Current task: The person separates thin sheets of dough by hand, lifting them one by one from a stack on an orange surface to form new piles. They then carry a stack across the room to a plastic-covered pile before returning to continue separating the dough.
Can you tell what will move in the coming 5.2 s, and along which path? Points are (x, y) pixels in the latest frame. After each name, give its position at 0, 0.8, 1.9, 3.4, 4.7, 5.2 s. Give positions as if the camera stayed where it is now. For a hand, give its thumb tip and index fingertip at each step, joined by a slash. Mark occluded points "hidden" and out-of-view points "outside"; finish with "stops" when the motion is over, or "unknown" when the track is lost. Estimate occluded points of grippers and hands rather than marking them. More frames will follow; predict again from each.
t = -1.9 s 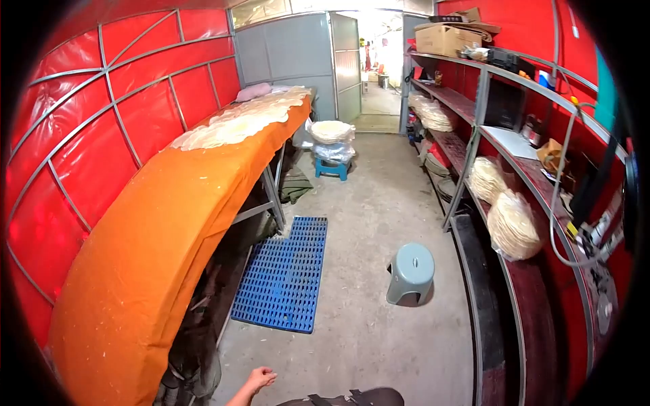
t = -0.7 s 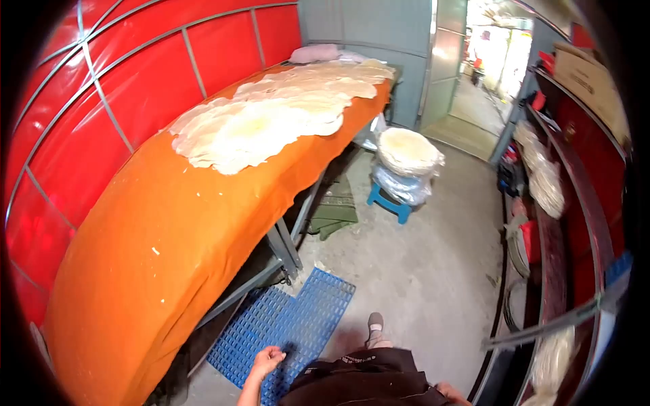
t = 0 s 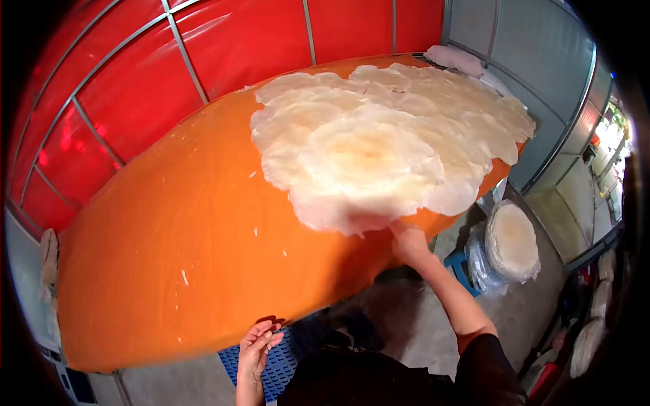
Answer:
thin round dough sheet: (368, 157) (355, 140) (361, 140) (223, 220) stops
left hand: (269, 335)/(270, 324) (329, 184)/(329, 178) (336, 157)/(332, 162) (290, 147)/(292, 151) (353, 180)/(357, 178) (395, 178)/(397, 175)
right hand: (396, 238)/(392, 230) (370, 113)/(359, 111) (390, 106)/(374, 102) (343, 178)/(342, 166) (423, 187)/(426, 173) (404, 193)/(409, 176)

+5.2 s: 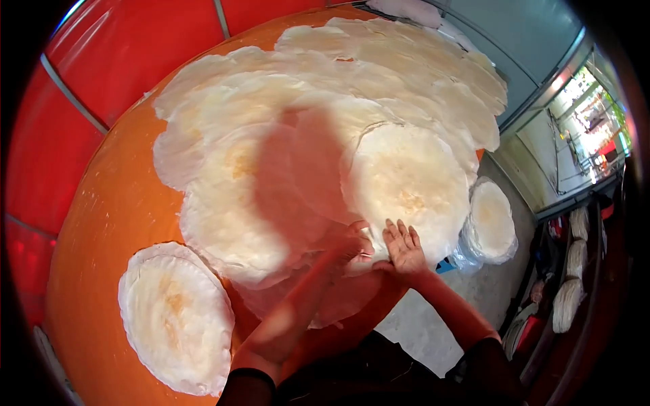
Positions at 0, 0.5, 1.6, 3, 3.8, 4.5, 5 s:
thin round dough sheet: (409, 193) (385, 137) (147, 325) (147, 325) (147, 325) hidden hidden
thin round dough sheet: (254, 198) (254, 198) (231, 213) (225, 236) (178, 287) (167, 307) hidden
thin round dough sheet: hidden hidden hidden (291, 300) (291, 300) (295, 272) (150, 281)
left hand: (372, 245)/(371, 228) (320, 176)/(320, 187) (232, 293)/(221, 283) (195, 282)/(167, 257) (214, 342)/(180, 320) (288, 303)/(277, 284) (118, 326)/(104, 312)
right hand: (383, 255)/(388, 231) (379, 179)/(372, 161) (256, 196)/(248, 192) (256, 145)/(262, 149) (326, 257)/(311, 240) (323, 316)/(316, 285) (291, 275)/(295, 254)

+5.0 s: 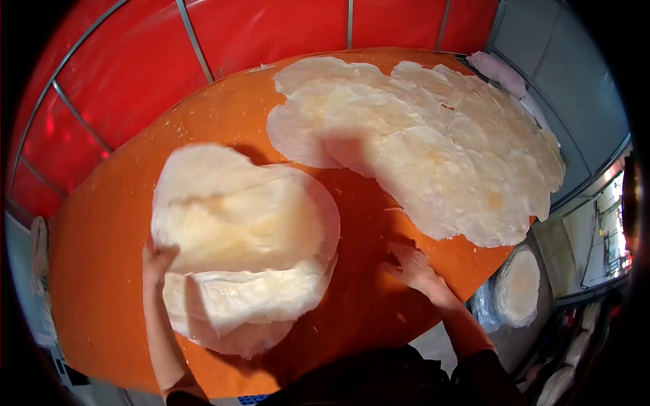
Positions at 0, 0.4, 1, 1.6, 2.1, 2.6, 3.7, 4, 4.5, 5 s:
thin round dough sheet: (236, 223) (229, 235) (227, 235) (232, 243) hidden hidden hidden hidden hidden hidden
thin round dough sheet: (325, 130) (325, 130) (326, 141) (302, 105) (291, 216) stops
thin round dough sheet: hidden hidden hidden hidden (421, 185) (402, 229) (440, 234) (418, 242) (420, 230) (421, 243)
thin round dough sheet: hidden hidden hidden hidden (489, 203) (489, 203) (489, 203) (492, 220) (387, 269) (380, 273)
left hand: (176, 251)/(163, 232) (234, 292)/(209, 271) (230, 285)/(226, 258) (160, 206)/(164, 209) (167, 252)/(158, 246) (368, 247)/(360, 227) (381, 255)/(363, 238) (357, 258)/(348, 232) (382, 286)/(360, 252) (359, 284)/(363, 260)
right hand: (388, 259)/(394, 244) (351, 170)/(350, 160) (336, 151)/(339, 150) (289, 90)/(292, 90) (378, 229)/(373, 208) (414, 262)/(403, 242) (498, 233)/(502, 216) (488, 225)/(486, 223) (373, 262)/(364, 268) (369, 263)/(364, 273)

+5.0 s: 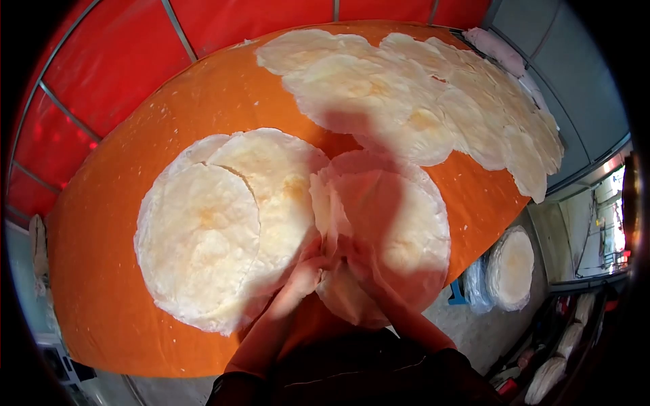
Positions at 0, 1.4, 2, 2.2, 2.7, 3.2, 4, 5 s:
thin round dough sheet: (361, 249) (230, 225) (226, 237) (226, 237) (226, 237) (226, 237) (226, 237) hidden
thin round dough sheet: hidden (396, 117) (401, 137) (397, 190) (388, 172) (393, 164) (330, 187) hidden
thin round dough sheet: hidden (345, 89) (345, 89) (345, 89) (350, 87) (377, 209) (318, 215) (251, 195)
left hand: (330, 260)/(336, 235) (240, 293)/(216, 263) (341, 207)/(343, 197) (354, 206)/(342, 191) (337, 196)/(333, 187) (360, 208)/(356, 194) (290, 216)/(292, 202) (178, 200)/(163, 182)
right hand: (344, 238)/(340, 249) (377, 172)/(374, 158) (401, 175)/(398, 161) (396, 172)/(394, 157) (384, 120)/(383, 111) (368, 220)/(366, 206) (307, 205)/(307, 197) (300, 131)/(300, 127)

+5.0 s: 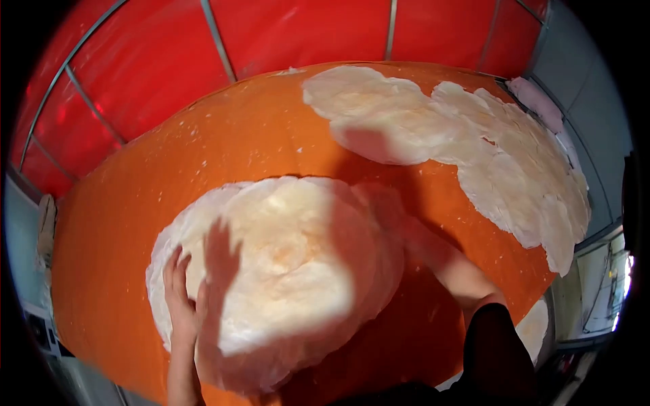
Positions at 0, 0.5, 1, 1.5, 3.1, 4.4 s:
thin round dough sheet: (386, 132) (386, 126) (476, 190) (493, 241) stops
thin round dough sheet: (347, 91) (347, 91) (347, 91) (347, 91) (385, 197) (232, 196)
left hand: (204, 280)/(186, 256) (270, 291)/(263, 280) (399, 298)/(399, 291) (426, 329)/(424, 312) (357, 268)/(374, 253) (163, 325)/(163, 324)
right hand: (354, 206)/(352, 200) (396, 150)/(395, 145) (522, 253)/(522, 251) (444, 150)/(444, 150) (448, 221)/(444, 226) (208, 276)/(198, 268)

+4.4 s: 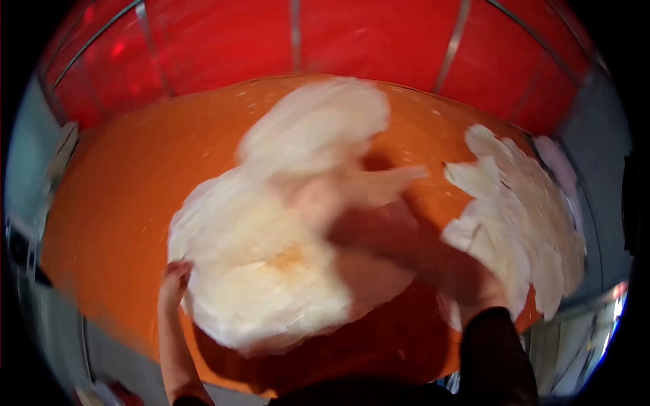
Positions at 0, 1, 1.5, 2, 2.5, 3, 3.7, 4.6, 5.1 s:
thin round dough sheet: (487, 254) (487, 254) (487, 254) (487, 254) (487, 254) (495, 278) (393, 304) (384, 295) hidden
thin round dough sheet: (289, 167) (251, 243) stops
thin round dough sheet: (473, 178) (453, 176) (379, 245) (382, 261) (384, 274) (393, 283) (420, 272) hidden hidden
thin round dough sheet: hidden hidden hidden hidden hidden hidden (511, 293) (545, 293) (399, 301)
left hand: (184, 267)/(184, 266) (279, 239)/(278, 238) (391, 252)/(400, 257) (397, 282)/(395, 273) (381, 313)/(381, 289) (352, 322)/(352, 296) (383, 295)/(373, 291) (339, 292)/(344, 289) (348, 289)/(345, 280)
right hand: (292, 213)/(284, 204) (480, 168)/(478, 169) (444, 235)/(450, 237) (445, 290)/(437, 280) (441, 320)/(458, 295) (471, 324)/(475, 316) (396, 291)/(379, 294) (589, 267)/(585, 260) (390, 342)/(388, 338)

